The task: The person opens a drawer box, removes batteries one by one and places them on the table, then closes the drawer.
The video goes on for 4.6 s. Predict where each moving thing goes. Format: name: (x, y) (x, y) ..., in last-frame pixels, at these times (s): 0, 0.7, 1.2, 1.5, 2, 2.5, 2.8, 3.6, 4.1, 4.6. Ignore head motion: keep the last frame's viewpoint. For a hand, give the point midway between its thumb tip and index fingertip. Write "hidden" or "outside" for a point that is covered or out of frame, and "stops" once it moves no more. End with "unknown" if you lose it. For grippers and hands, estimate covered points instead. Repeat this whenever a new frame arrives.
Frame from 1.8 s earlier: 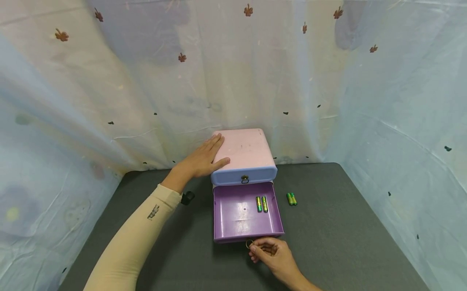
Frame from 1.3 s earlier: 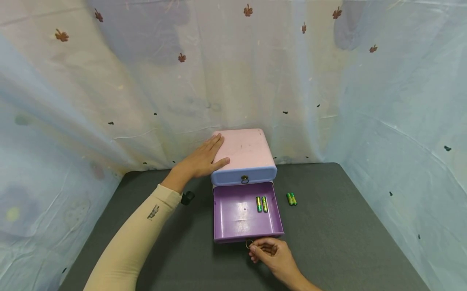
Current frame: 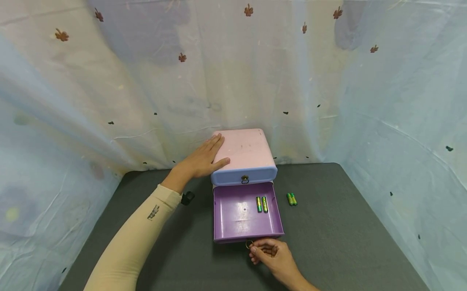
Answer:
right hand: (249, 251) (249, 251) (250, 252) (250, 252) (251, 256) (252, 256) (253, 251) (258, 224) (261, 212) (258, 208)

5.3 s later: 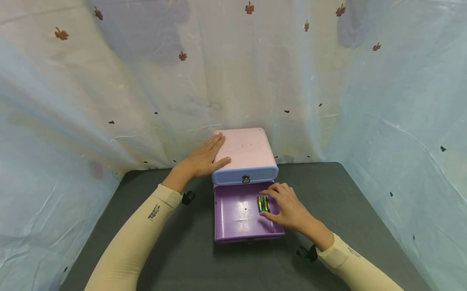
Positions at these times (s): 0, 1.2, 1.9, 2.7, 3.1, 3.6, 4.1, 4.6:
green and gold battery: (260, 204) (259, 204) (260, 204) (259, 204) (257, 203) (261, 202) (270, 201) (282, 200)
right hand: (257, 206) (255, 206) (256, 205) (255, 207) (254, 206) (258, 205) (266, 204) (279, 203)

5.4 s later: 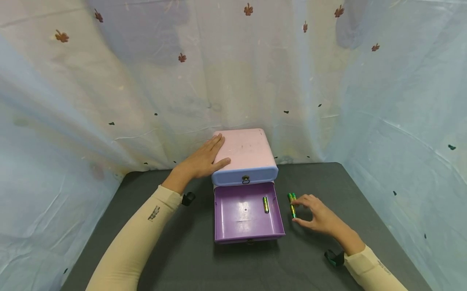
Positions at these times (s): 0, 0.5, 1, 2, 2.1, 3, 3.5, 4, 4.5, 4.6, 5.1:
right hand: (291, 214) (294, 218) (293, 219) (294, 218) (293, 218) (292, 209) (287, 206) (279, 207) (271, 208) (270, 207) (266, 208)

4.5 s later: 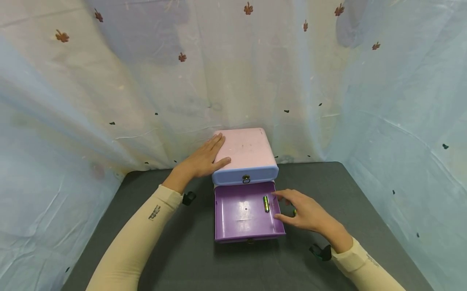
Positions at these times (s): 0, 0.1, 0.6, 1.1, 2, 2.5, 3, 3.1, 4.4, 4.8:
green and gold battery: (266, 204) (266, 204) (266, 204) (266, 204) (266, 203) (267, 203) (267, 203) (268, 203) (285, 199) (291, 202)
right hand: (271, 207) (270, 207) (266, 207) (265, 207) (264, 206) (264, 206) (264, 207) (265, 206) (283, 203) (288, 205)

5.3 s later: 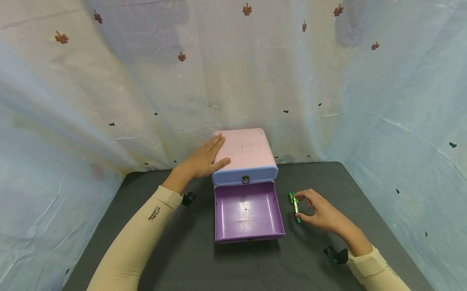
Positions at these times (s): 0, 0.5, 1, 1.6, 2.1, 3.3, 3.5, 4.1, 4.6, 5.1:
green and gold battery: (296, 205) (300, 208) (302, 213) (301, 215) stops
right hand: (294, 208) (297, 210) (299, 214) (298, 217) (298, 217) (296, 210) (294, 209) (288, 210) (282, 221) (276, 235)

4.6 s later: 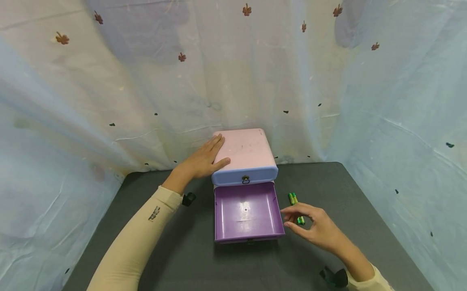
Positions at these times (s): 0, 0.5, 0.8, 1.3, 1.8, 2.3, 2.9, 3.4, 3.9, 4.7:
right hand: (281, 221) (276, 236) (273, 245) (266, 259) (260, 257) (257, 255) (253, 255) (251, 255) (251, 253) (249, 252)

